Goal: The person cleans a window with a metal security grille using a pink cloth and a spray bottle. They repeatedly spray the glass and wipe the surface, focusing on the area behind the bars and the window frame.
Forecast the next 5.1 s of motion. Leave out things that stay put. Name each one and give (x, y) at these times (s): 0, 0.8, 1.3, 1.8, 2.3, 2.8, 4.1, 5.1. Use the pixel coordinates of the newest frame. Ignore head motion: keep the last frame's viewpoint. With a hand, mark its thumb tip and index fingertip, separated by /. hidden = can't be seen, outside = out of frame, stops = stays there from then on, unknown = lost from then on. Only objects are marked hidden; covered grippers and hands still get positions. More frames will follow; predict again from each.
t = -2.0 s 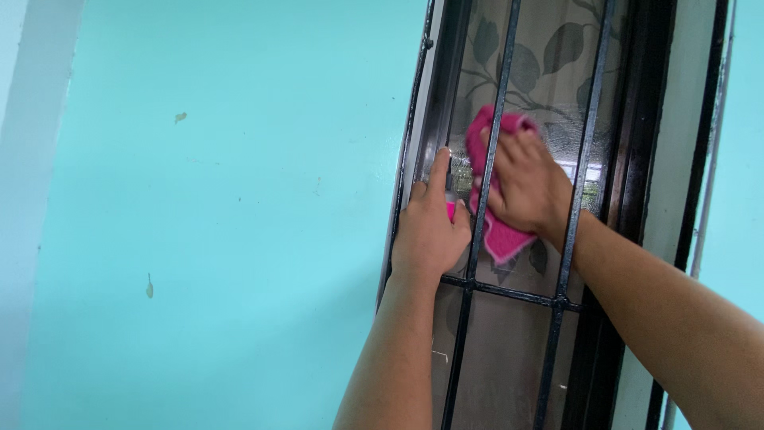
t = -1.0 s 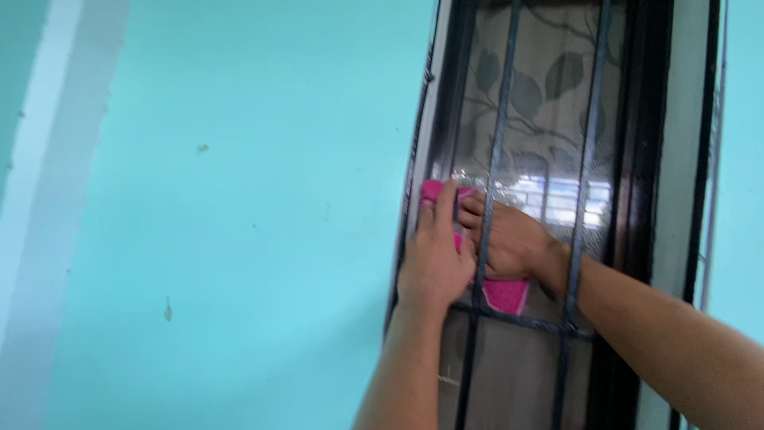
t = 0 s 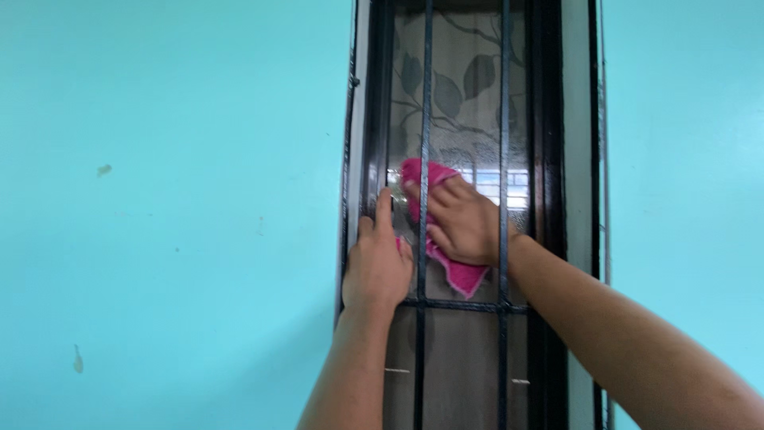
pink cloth: (444, 225) (532, 209) (511, 182) (492, 191) (474, 191) (440, 247) (432, 186) (426, 230)
small spray bottle with pink label: (395, 245) (395, 249) (398, 251) (397, 247) (395, 244) (398, 242) (405, 228) (403, 239)
left hand: (401, 243)/(381, 186) (397, 248)/(381, 196) (404, 249)/(385, 195) (403, 244)/(385, 191) (399, 241)/(381, 188) (405, 239)/(383, 186) (413, 226)/(386, 172) (410, 235)/(385, 182)
right hand: (428, 219)/(419, 170) (512, 214)/(530, 157) (474, 166)/(502, 118) (468, 175)/(484, 129) (448, 176)/(457, 133) (404, 245)/(393, 214) (417, 180)/(400, 153) (396, 239)/(384, 208)

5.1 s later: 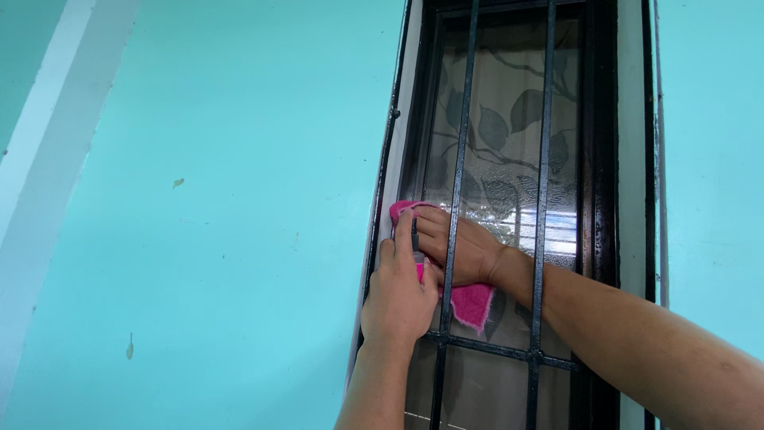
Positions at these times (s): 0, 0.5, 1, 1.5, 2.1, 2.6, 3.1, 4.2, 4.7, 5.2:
pink cloth: (451, 265) (447, 261) (443, 255) (445, 241) (457, 228) (467, 221) (474, 230) (469, 211) (542, 186) (515, 217)
small spray bottle with pink label: (418, 271) (416, 274) (414, 274) (416, 274) (413, 278) (408, 276) (404, 274) (402, 284) stops
left hand: (426, 268)/(403, 209) (424, 270)/(401, 215) (427, 270)/(402, 211) (423, 273)/(404, 216) (419, 276)/(399, 219) (416, 271)/(393, 214) (412, 271)/(391, 211) (411, 276)/(389, 221) stops
right hand: (417, 272)/(407, 238) (419, 269)/(404, 236) (417, 254)/(394, 217) (421, 239)/(410, 196) (426, 214)/(433, 167) (440, 218)/(449, 168) (449, 240)/(449, 183) (464, 193)/(471, 161) (559, 164)/(562, 150) (491, 253)/(514, 194)

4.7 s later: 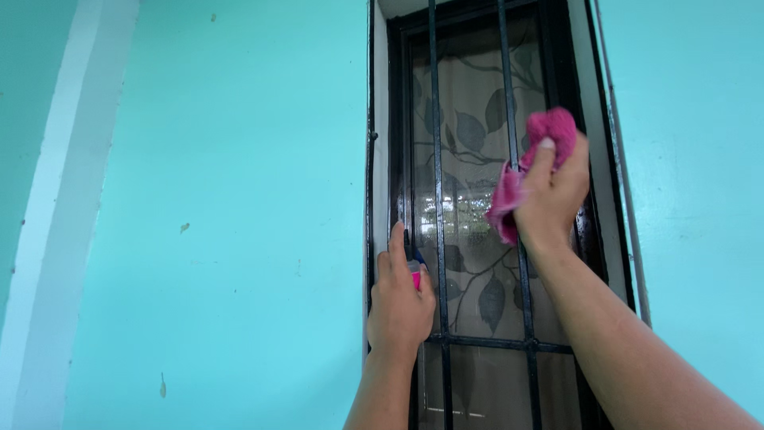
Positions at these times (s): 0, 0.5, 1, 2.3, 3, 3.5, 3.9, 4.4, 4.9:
pink cloth: (532, 170) (510, 201) (524, 217) (528, 212) (534, 194) (530, 268) (511, 262) (482, 208) (433, 154)
right hand: (545, 147)/(547, 134) (492, 237)/(507, 180) (511, 186)/(511, 193) (519, 169)/(516, 190) (553, 137)/(519, 154) (535, 211)/(524, 234) (497, 284)/(528, 233) (475, 230)/(480, 174) (434, 132)/(438, 140)

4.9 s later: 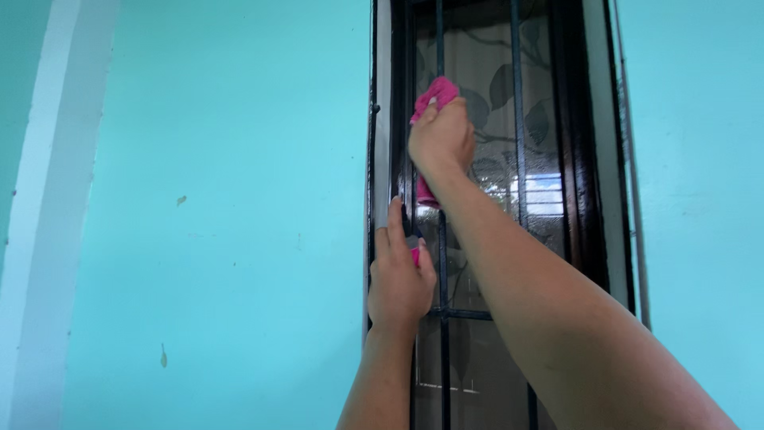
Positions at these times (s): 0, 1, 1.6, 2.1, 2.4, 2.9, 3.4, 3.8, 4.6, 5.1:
pink cloth: (432, 125) (451, 302) (446, 293) (446, 292) (442, 315) (441, 347) (435, 312) (435, 320) (404, 186) (408, 186)
small spray bottle with pink label: (413, 256) (409, 258) (413, 259) (417, 265) (416, 260) (413, 275) (406, 272) (406, 272) (406, 270) (407, 257)
left hand: (421, 248)/(390, 200) (415, 250)/(391, 201) (421, 253)/(394, 200) (422, 258)/(396, 205) (421, 258)/(396, 201) (419, 274)/(392, 218) (411, 268)/(385, 211) (412, 268)/(386, 211) (416, 262)/(384, 207) (419, 257)/(389, 199)
right hand: (434, 102)/(438, 110) (477, 331)/(490, 323) (456, 310)/(465, 305) (454, 306)/(461, 283) (458, 332)/(468, 316) (471, 361)/(459, 324) (440, 326)/(454, 322) (447, 336)/(454, 332) (398, 182)/(411, 158) (416, 204)/(399, 169)

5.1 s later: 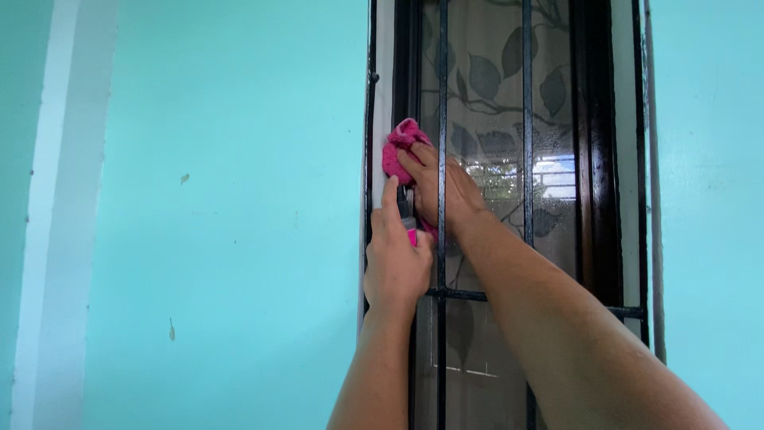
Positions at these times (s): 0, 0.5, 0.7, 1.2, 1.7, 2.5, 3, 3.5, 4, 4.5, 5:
pink cloth: (411, 167) (410, 163) (413, 173) (412, 161) (412, 147) (462, 167) (462, 167) (429, 150) (411, 136) (410, 171) (411, 151)
small spray bottle with pink label: (409, 236) (410, 236) (411, 236) (416, 236) (416, 235) (403, 205) (413, 202) (416, 202) (418, 211) (411, 214) (418, 224)
left hand: (421, 237)/(389, 179) (422, 237)/(388, 180) (422, 237)/(390, 179) (426, 235)/(401, 177) (422, 236)/(395, 173) (419, 190)/(393, 147) (420, 195)/(393, 150) (423, 190)/(394, 147) (430, 202)/(403, 154) (420, 202)/(393, 154) (425, 217)/(405, 163)
right hand: (419, 186)/(401, 151) (406, 191)/(404, 145) (413, 203)/(406, 162) (407, 180)/(406, 134) (402, 150)/(411, 107) (445, 180)/(472, 140) (444, 179)/(472, 140) (426, 167)/(429, 124) (409, 152)/(399, 117) (405, 187)/(402, 154) (393, 174)/(400, 129)

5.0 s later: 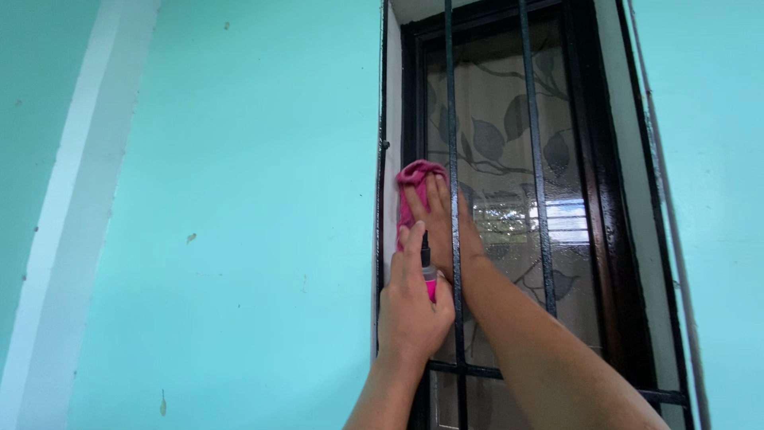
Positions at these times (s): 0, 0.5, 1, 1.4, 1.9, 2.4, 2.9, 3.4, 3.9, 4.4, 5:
pink cloth: (420, 205) (448, 197) (465, 179) (450, 213) (497, 186) (567, 183) (476, 225) (479, 195) (449, 221) (452, 252) (453, 251)
small spray bottle with pink label: (429, 287) (428, 289) (437, 289) (440, 287) (426, 290) (426, 296) (424, 298) (424, 301) (419, 303) (418, 310) (419, 300)
left hand: (436, 278)/(412, 220) (434, 282)/(411, 221) (443, 284)/(419, 222) (445, 282)/(424, 223) (428, 287)/(411, 230) (429, 291)/(409, 232) (431, 291)/(412, 233) (433, 295)/(408, 235) (429, 298)/(407, 238) (429, 303)/(405, 240) (430, 295)/(408, 234)
right hand: (402, 228)/(409, 183) (427, 202)/(448, 164) (454, 177)/(482, 134) (445, 216)/(442, 180) (500, 156)/(501, 110) (562, 168)/(577, 118) (452, 204)/(468, 152) (459, 181)/(475, 133) (431, 206)/(427, 167) (432, 239)/(420, 198) (426, 246)/(428, 199)

